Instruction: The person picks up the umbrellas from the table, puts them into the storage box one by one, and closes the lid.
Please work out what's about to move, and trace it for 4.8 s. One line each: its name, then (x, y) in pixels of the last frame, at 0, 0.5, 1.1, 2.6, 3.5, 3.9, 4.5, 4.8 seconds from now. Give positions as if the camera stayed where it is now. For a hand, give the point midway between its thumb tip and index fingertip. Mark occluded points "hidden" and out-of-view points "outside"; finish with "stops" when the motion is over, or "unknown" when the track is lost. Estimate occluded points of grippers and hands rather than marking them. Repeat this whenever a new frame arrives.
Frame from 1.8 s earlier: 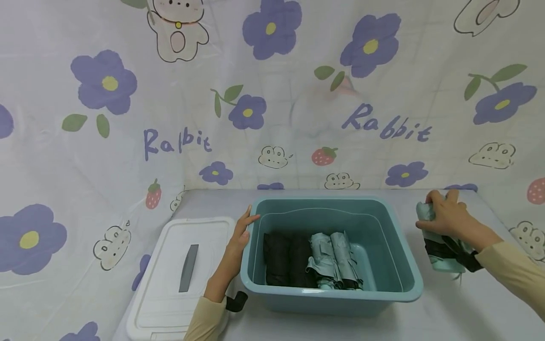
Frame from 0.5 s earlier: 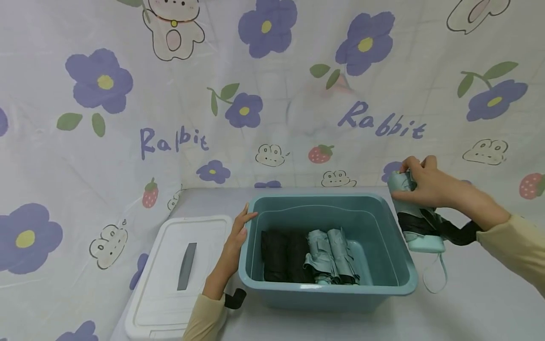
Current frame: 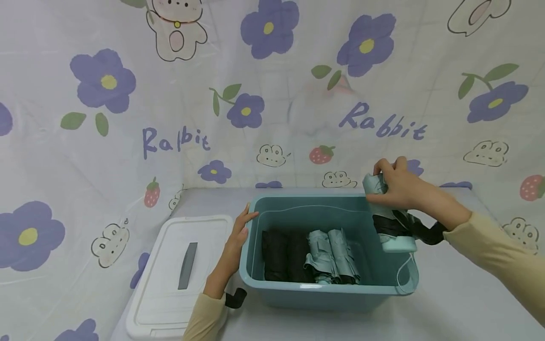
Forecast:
light blue folded umbrella: (387, 213) (372, 228) (368, 244) (360, 256) stops
left hand: (258, 216) (258, 216) (258, 216) (259, 216) (250, 224) (238, 241) (209, 249) (205, 251)
right hand: (366, 184) (352, 199) (347, 214) (347, 227) (342, 229) (355, 222) (366, 219) (374, 212)

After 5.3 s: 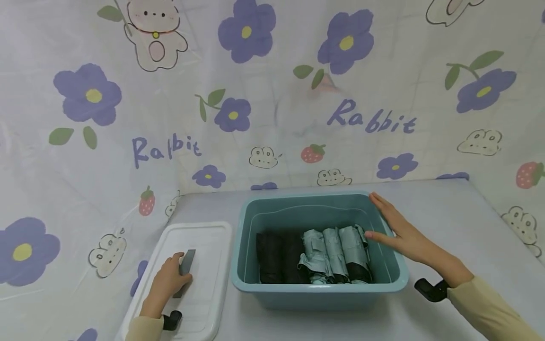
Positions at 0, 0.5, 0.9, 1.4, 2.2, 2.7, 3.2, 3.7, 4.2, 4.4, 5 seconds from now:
white box lid with gray handle: (182, 274) (170, 265) (165, 256) (167, 253) (188, 247) (208, 244) (227, 239) (246, 232) (267, 230) (275, 230) (298, 229)
left hand: (198, 256) (186, 249) (182, 241) (184, 239) (202, 239) (219, 235) (237, 232) (254, 226) (272, 224) (280, 224) (300, 222)

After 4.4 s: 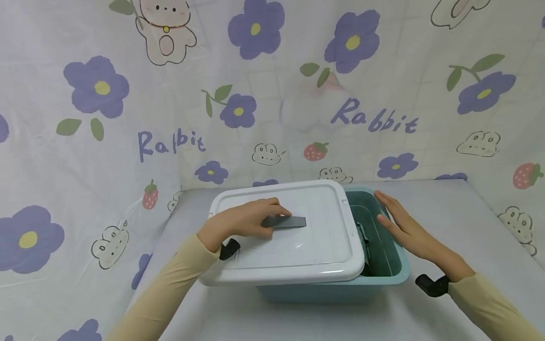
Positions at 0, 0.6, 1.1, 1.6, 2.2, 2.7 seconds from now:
white box lid with gray handle: (281, 224) (304, 223) (318, 225) (316, 227) stops
left hand: (284, 219) (305, 218) (318, 218) (294, 213) (257, 205) (253, 206)

